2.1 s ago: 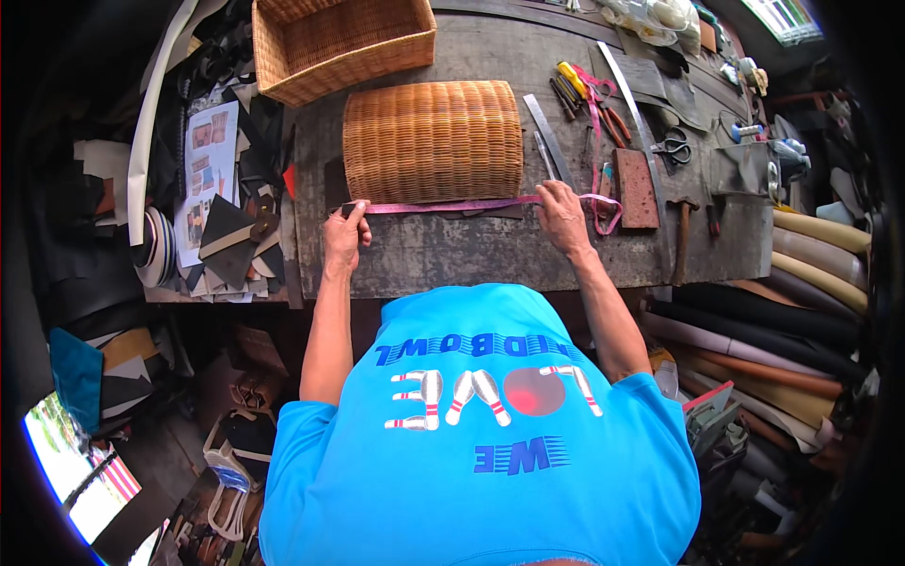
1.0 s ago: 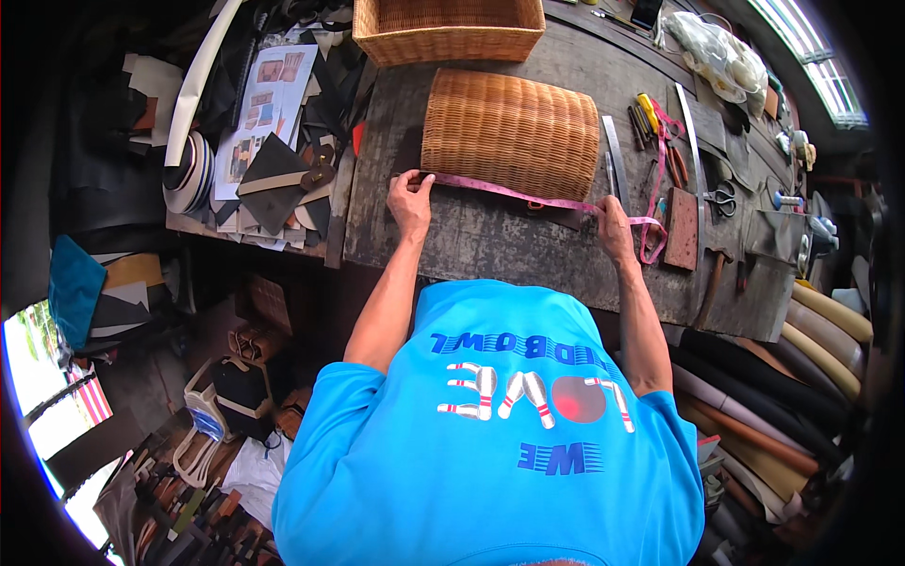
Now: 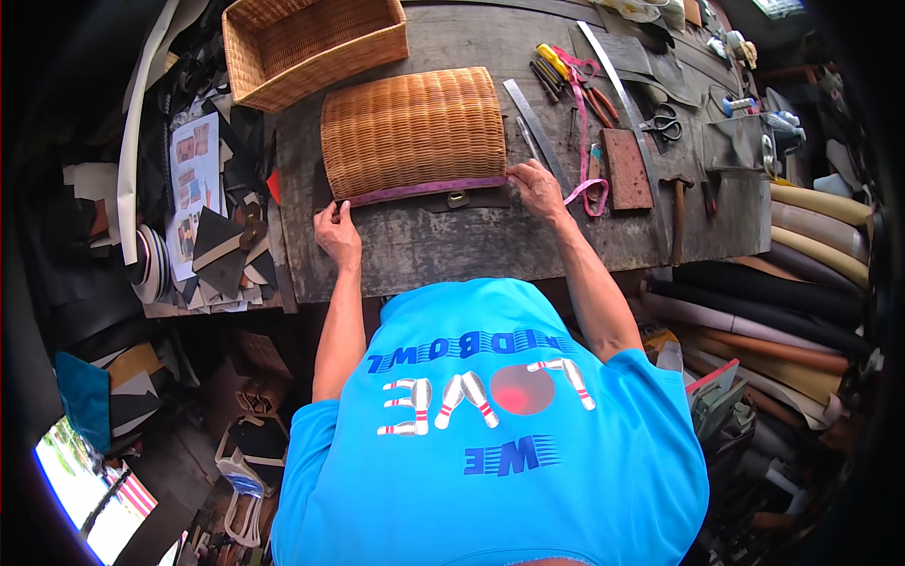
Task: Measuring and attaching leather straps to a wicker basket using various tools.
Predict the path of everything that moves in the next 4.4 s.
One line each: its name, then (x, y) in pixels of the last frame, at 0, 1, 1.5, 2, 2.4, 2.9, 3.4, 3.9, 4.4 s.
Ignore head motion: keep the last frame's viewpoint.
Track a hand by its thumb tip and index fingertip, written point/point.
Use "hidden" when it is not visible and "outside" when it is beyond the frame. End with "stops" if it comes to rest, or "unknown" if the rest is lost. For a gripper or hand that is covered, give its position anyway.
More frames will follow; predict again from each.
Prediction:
pink measuring tape: (488, 183) (489, 183) (490, 182) (488, 182) (485, 183) (485, 182) (507, 180) (566, 198) (567, 196)
left hand: (347, 202)/(336, 203) (341, 204)/(331, 206) (341, 203)/(330, 206) (340, 204)/(330, 207) (340, 205)/(329, 207) (347, 210)/(343, 223) (490, 192)/(488, 189) (487, 183)/(486, 179) (488, 182)/(484, 178)
right hand: (513, 178)/(510, 172) (512, 180)/(506, 140) (509, 176)/(506, 138) (512, 185)/(507, 178) (502, 185)/(509, 180) (499, 181)/(503, 172) stops

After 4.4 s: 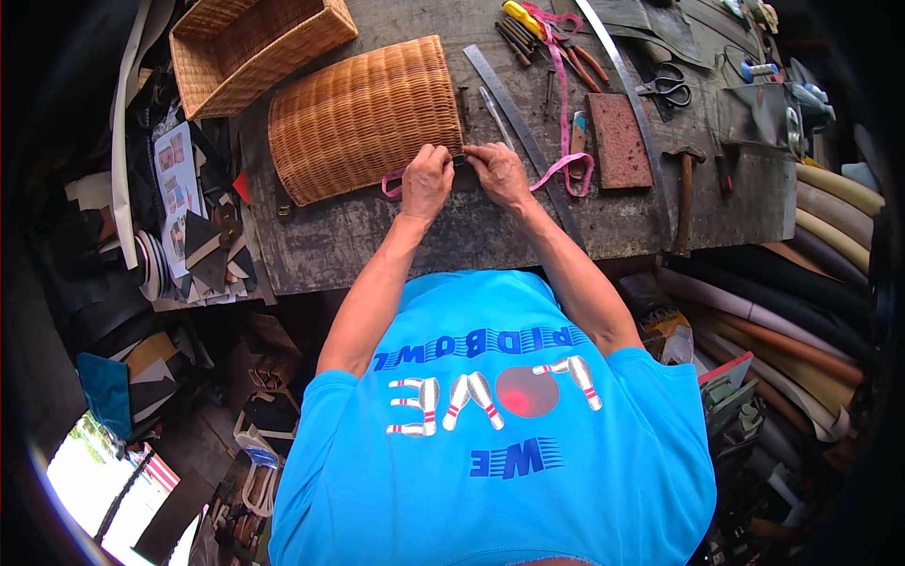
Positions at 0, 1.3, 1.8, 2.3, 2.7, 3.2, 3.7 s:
pink measuring tape: (546, 174) (446, 164) (443, 163) (446, 162) (445, 162) (445, 160) (484, 158)
left hand: (452, 162)/(448, 160) (391, 187)/(388, 175) (388, 174)/(389, 169) (384, 175)/(388, 170) (388, 191)/(389, 176) (391, 207)/(387, 171) (392, 200)/(383, 171)
right hand: (471, 158)/(468, 150) (467, 159)/(473, 149) (470, 157)/(476, 147) (471, 157)/(478, 146) (469, 160)/(475, 149) (469, 157)/(476, 146) (496, 133)/(500, 127)

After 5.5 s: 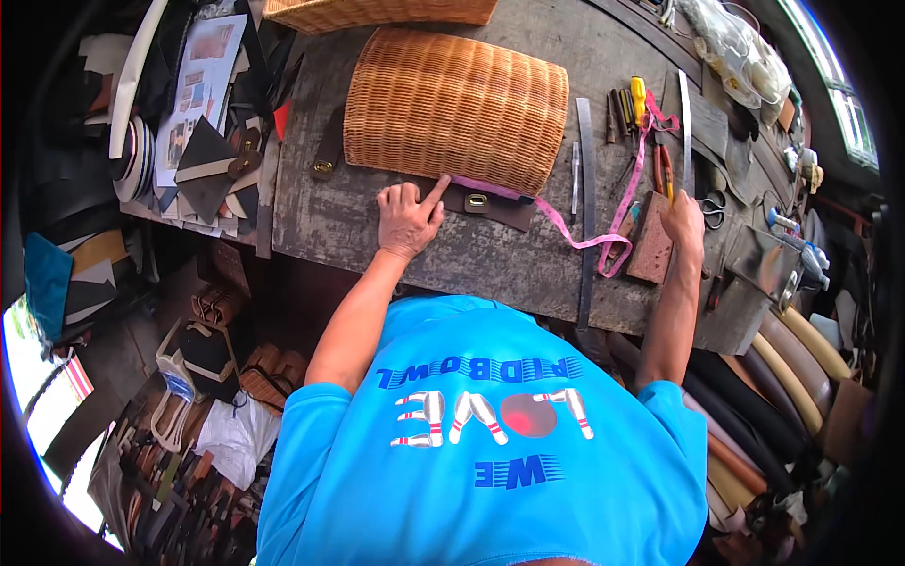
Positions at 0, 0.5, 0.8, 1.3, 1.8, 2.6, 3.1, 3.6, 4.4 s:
yellow pencil: (669, 188) (451, 219) (445, 216) stops
right hand: (665, 198)/(672, 196) (446, 210)/(451, 196) (441, 204)/(444, 188) stops

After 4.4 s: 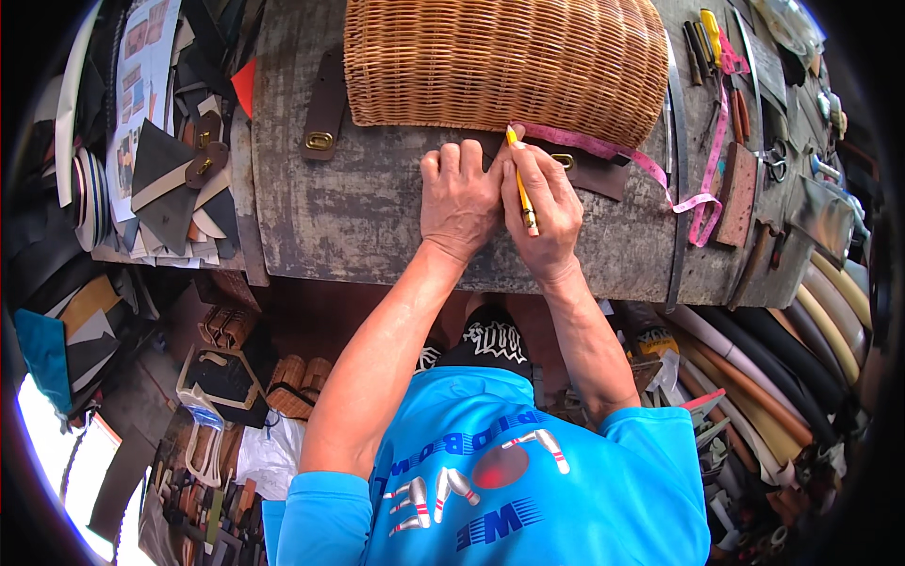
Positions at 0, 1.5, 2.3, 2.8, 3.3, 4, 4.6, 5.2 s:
pink measuring tape: (674, 208) (613, 148) (677, 238) (678, 230) (672, 231) stops
yellow pencil: (523, 184) (635, 154) (713, 236) (596, 192) (565, 132) stops
left hand: (500, 166)/(520, 125) (495, 165)/(516, 123) (546, 254)/(537, 247) (554, 197)/(543, 191) (495, 170)/(487, 146) (536, 195)/(518, 145) stops
right hand: (513, 170)/(520, 143) (635, 163)/(646, 142) (689, 243)/(697, 240) (579, 203)/(573, 188) (568, 145)/(576, 144) (562, 137)/(566, 140) stops

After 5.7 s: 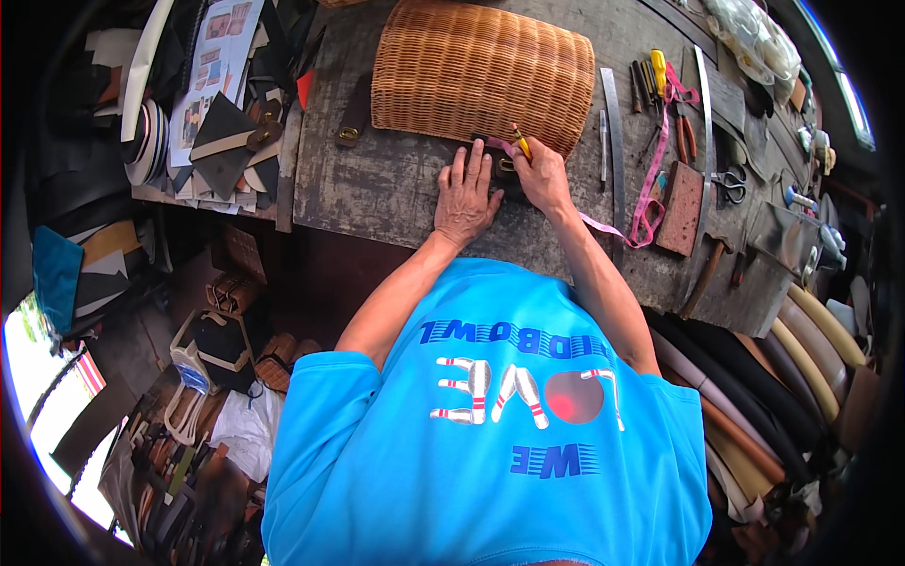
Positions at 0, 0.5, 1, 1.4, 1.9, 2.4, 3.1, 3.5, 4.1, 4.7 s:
pink measuring tape: (600, 226) (549, 157) (545, 153) (540, 148) (536, 147) (539, 148) (555, 148) (584, 162) (603, 182) (601, 180)
yellow pencil: (523, 144) (580, 156) (579, 154) (579, 152) (578, 152) (571, 157) (580, 163) (608, 194) (556, 168) (553, 163)
right hand: (518, 147)/(521, 150) (570, 165)/(576, 162) (569, 161)/(571, 159) (565, 159)/(572, 159) (562, 158)/(571, 161) (565, 157)/(573, 163) (576, 161)/(587, 156) (599, 179)/(595, 173) (541, 155)/(545, 150) (536, 151)/(541, 145)

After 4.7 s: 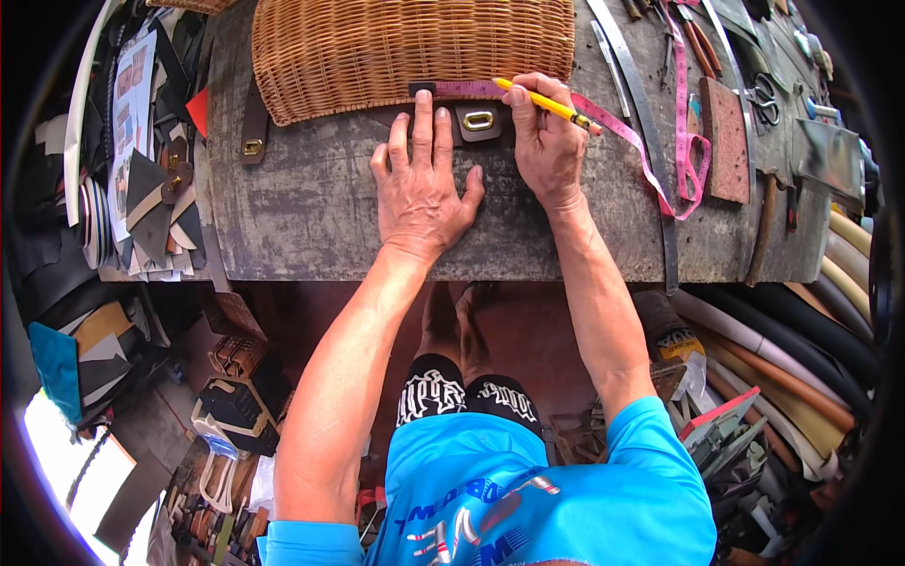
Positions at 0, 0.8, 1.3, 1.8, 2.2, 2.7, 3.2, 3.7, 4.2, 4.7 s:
pink measuring tape: (617, 126) (614, 124) (614, 124) (620, 126) (566, 125) (670, 121) stops
curved wicker lid: (412, 42) (412, 42) (412, 42) (412, 42) (412, 42) (412, 42) (402, 34) (399, 22) (380, 20) (395, 18)
yellow pencil: (546, 105) (547, 105) (546, 106) (551, 104) (594, 137) (724, 136) (587, 72) (627, 57) (613, 139) (613, 139)
dark leather strap with brass clasp: (478, 122) (478, 122) (478, 122) (478, 122) (478, 122) (478, 122) (478, 122) (478, 122) (475, 125) (539, 184)
right hand: (514, 92)/(519, 83) (513, 92)/(519, 84) (511, 94)/(517, 86) (517, 92)/(521, 79) (575, 132)/(584, 116) (693, 129)/(707, 114) (547, 76)/(565, 55) (595, 47)/(588, 44) (510, 126)/(546, 113) (532, 209)/(547, 212)

